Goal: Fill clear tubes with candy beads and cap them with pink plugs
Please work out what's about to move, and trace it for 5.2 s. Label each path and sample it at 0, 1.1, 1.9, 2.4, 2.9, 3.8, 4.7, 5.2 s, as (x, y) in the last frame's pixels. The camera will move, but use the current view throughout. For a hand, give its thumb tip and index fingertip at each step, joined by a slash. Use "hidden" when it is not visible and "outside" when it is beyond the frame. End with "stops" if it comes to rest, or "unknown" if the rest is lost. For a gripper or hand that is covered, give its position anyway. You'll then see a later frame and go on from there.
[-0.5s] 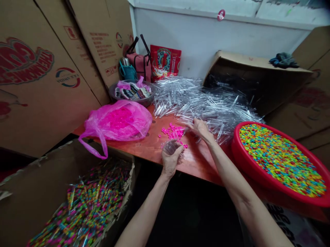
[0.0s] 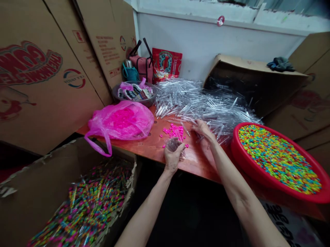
bundle of clear tubes: (174, 145) (174, 145) (172, 145) (182, 142) (196, 131) (199, 135) (195, 123) (214, 154)
bundle of clear tubes: hidden hidden hidden (212, 138) (214, 154) (215, 134) (212, 141) (220, 160)
left hand: (185, 144)/(179, 139) (186, 144)/(179, 139) (183, 144)/(179, 143) (194, 142)/(187, 138) (201, 137)/(201, 134) (211, 138)/(206, 134) (209, 127)/(203, 120) (220, 163)/(228, 163)
right hand: (193, 127)/(193, 125) (189, 124)/(191, 127) (184, 119)/(181, 118) (208, 140)/(210, 138) (204, 150)/(205, 151) (208, 134)/(208, 132) (205, 144)/(203, 137) (209, 135)/(204, 134)

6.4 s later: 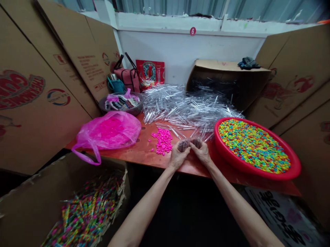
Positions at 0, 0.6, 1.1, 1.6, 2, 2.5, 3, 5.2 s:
bundle of clear tubes: (183, 145) (168, 147) (162, 147) (177, 142) (187, 132) (222, 125) (171, 134) (244, 127)
bundle of clear tubes: (196, 143) (183, 130) (174, 127) (194, 126) (216, 127) (288, 131) (199, 148) (260, 143)
left hand: (192, 147)/(188, 142) (179, 146)/(175, 144) (173, 146)/(169, 143) (188, 145)/(184, 143) (199, 133)/(194, 129) (242, 127)/(230, 122) (183, 132)/(177, 128) (237, 131)/(240, 132)
right hand: (190, 142)/(192, 142) (181, 131)/(184, 133) (176, 134)/(178, 133) (187, 128)/(189, 127) (207, 130)/(207, 126) (270, 134)/(269, 128) (191, 149)/(194, 149) (260, 146)/(254, 147)

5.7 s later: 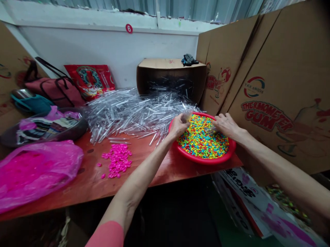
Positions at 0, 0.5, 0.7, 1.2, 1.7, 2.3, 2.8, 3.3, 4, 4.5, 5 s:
bundle of clear tubes: (186, 117) (185, 116) (192, 133) (198, 129) (202, 132) (202, 129) (186, 120) (182, 118) (186, 119) (192, 128) (204, 131)
bundle of clear tubes: (213, 126) (210, 125) (208, 124) (209, 116) (209, 113) (211, 112) (214, 125) (202, 128) (200, 124) (214, 115) (223, 112)
left hand: (189, 124)/(190, 119) (185, 124)/(187, 120) (185, 131)/(187, 133) (192, 136)/(195, 134) (196, 136)/(199, 135) (198, 138)/(201, 135) (197, 127)/(195, 122) (192, 120)/(189, 117) (197, 124)/(195, 118) (188, 129)/(189, 128) (197, 137)/(205, 135)

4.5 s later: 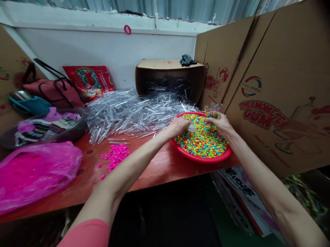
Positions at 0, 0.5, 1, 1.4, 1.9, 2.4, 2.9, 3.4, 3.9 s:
bundle of clear tubes: (191, 128) (203, 130) (192, 122) (186, 117) (184, 115) (180, 114) stops
bundle of clear tubes: (212, 115) (222, 111) (208, 118) (208, 118) (208, 117) (202, 130) (202, 109) (201, 126) (202, 129)
left hand: (187, 128)/(188, 127) (196, 137)/(204, 134) (198, 131)/(200, 124) (194, 124)/(193, 119) (193, 121)/(190, 116) (188, 117)/(185, 114) (188, 115)/(184, 113) stops
right hand: (205, 118)/(208, 115) (212, 114)/(215, 111) (213, 117)/(211, 118) unknown

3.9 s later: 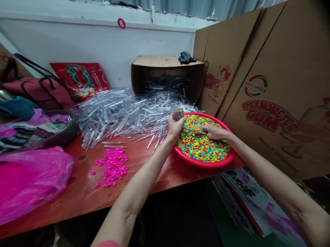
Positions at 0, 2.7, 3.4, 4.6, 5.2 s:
bundle of clear tubes: (178, 115) (183, 117) (183, 117) (184, 116) (189, 120)
left hand: (187, 117)/(182, 114) (191, 123)/(189, 118) (192, 123)/(189, 117) (192, 121)/(189, 116) (199, 127)/(198, 120)
right hand: (204, 136)/(198, 135) (198, 136)/(195, 135) (199, 136)/(201, 137) (206, 113)/(205, 111) (195, 120)/(198, 118)

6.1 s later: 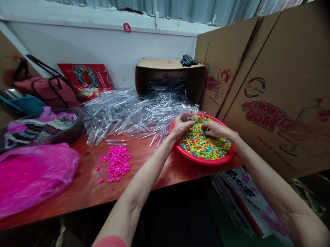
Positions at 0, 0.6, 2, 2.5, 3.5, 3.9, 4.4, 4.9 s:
bundle of clear tubes: (188, 117) (188, 118) (182, 109) (193, 126) (204, 136) (200, 126) (200, 124) (191, 121)
left hand: (195, 122)/(192, 117) (196, 123)/(193, 117) (191, 113)/(187, 107) (188, 130)/(190, 129) (209, 139)/(207, 137) (199, 137)/(201, 133) (204, 134)/(204, 130) (199, 128)/(198, 123)
right hand: (204, 132)/(203, 132) (207, 111)/(207, 110) (192, 147)/(187, 146) (223, 115)/(216, 116) (224, 115)/(219, 115) (225, 116)/(219, 116) (219, 118)/(214, 123) (213, 120)/(209, 122)

